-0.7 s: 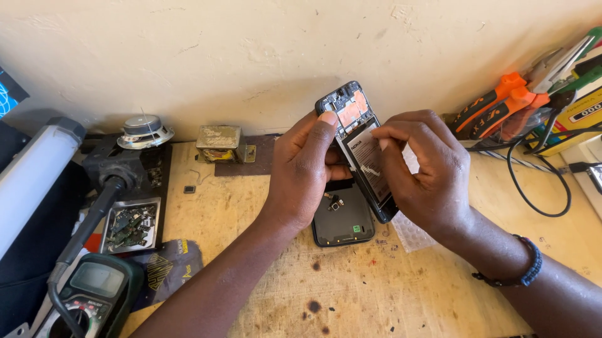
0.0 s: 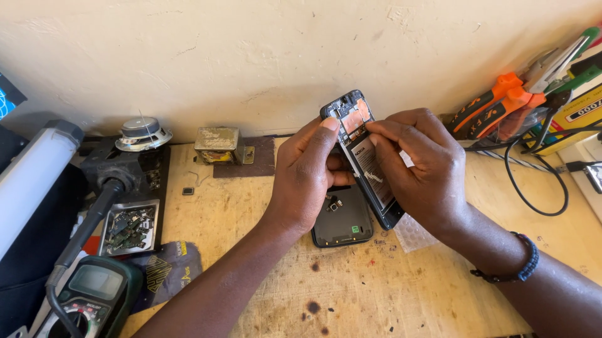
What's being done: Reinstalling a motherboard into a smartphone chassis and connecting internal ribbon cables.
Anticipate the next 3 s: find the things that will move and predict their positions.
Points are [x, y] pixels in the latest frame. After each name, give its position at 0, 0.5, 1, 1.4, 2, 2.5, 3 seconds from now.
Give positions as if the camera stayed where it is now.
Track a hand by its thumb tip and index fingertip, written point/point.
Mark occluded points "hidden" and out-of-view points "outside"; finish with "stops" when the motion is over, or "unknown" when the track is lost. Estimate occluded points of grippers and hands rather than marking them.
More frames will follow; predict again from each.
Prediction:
opened smartphone with exposed motherboard and battery: [365, 158] [367, 160] [368, 161] [368, 162] [365, 160] [358, 146] [371, 133]
left hand: [332, 123]/[362, 120] [334, 126]/[363, 121] [334, 125]/[365, 125] [334, 125]/[363, 126] [332, 125]/[361, 126] [316, 115]/[344, 110] [335, 124]/[343, 82]
right hand: [378, 132]/[371, 124] [378, 132]/[370, 124] [381, 132]/[371, 127] [381, 132]/[371, 128] [385, 140]/[365, 131] [350, 164]/[357, 113] [359, 166]/[377, 110]

